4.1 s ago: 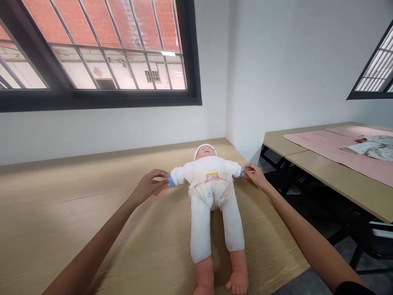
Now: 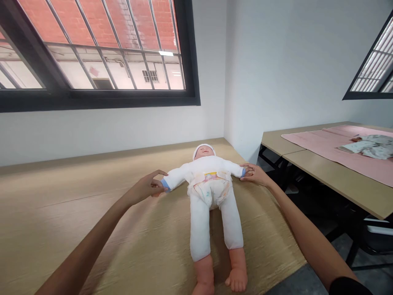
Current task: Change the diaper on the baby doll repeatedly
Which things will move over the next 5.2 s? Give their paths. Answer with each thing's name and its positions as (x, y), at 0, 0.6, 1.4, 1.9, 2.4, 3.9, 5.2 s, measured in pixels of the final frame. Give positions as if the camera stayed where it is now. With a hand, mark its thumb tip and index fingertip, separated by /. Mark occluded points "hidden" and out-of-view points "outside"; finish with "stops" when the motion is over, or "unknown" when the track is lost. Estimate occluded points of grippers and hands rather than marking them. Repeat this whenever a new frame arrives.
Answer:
right hand: (242, 180)/(239, 167) (243, 176)/(245, 168) (246, 170)/(246, 165) stops

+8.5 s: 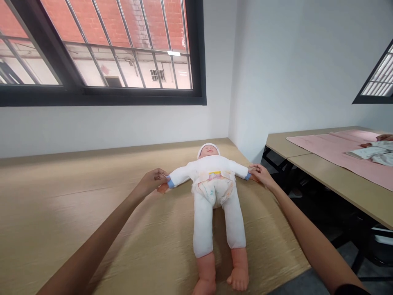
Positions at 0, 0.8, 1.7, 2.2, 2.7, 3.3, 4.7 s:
left hand: (171, 179)/(168, 179) (172, 181)/(169, 180) (173, 179)/(168, 179) (173, 180)/(171, 182) (171, 187)/(172, 189) (172, 185)/(172, 189) (170, 181)/(168, 182)
right hand: (249, 171)/(249, 168) (249, 171)/(249, 169) (248, 171)/(249, 172) (248, 172)/(248, 173) (247, 170)/(246, 177) (248, 168)/(246, 176) (251, 167)/(248, 172)

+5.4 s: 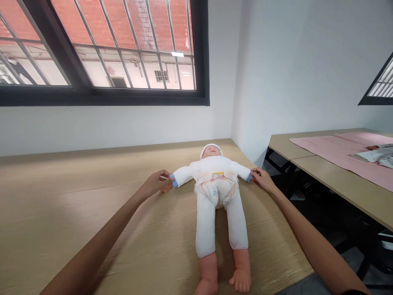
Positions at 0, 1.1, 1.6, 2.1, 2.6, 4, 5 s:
left hand: (176, 178)/(171, 180) (171, 180)/(166, 183) (173, 180)/(170, 180) (172, 178)/(169, 180) (172, 178)/(169, 180) (172, 181)/(169, 183) (168, 181)/(165, 182)

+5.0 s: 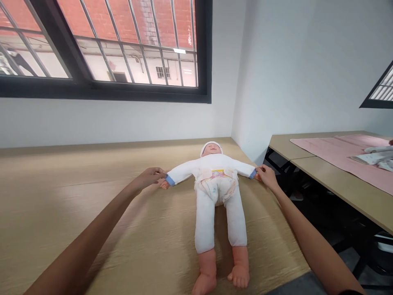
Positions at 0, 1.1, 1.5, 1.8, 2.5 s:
left hand: (168, 176)/(165, 177) (214, 161)/(210, 162) (213, 161)/(209, 161) (209, 155)/(213, 157) (208, 159)/(211, 161)
right hand: (257, 168)/(256, 171) (221, 159)/(219, 159) (220, 160)/(218, 158) (220, 154)/(216, 157) (216, 157)/(214, 160)

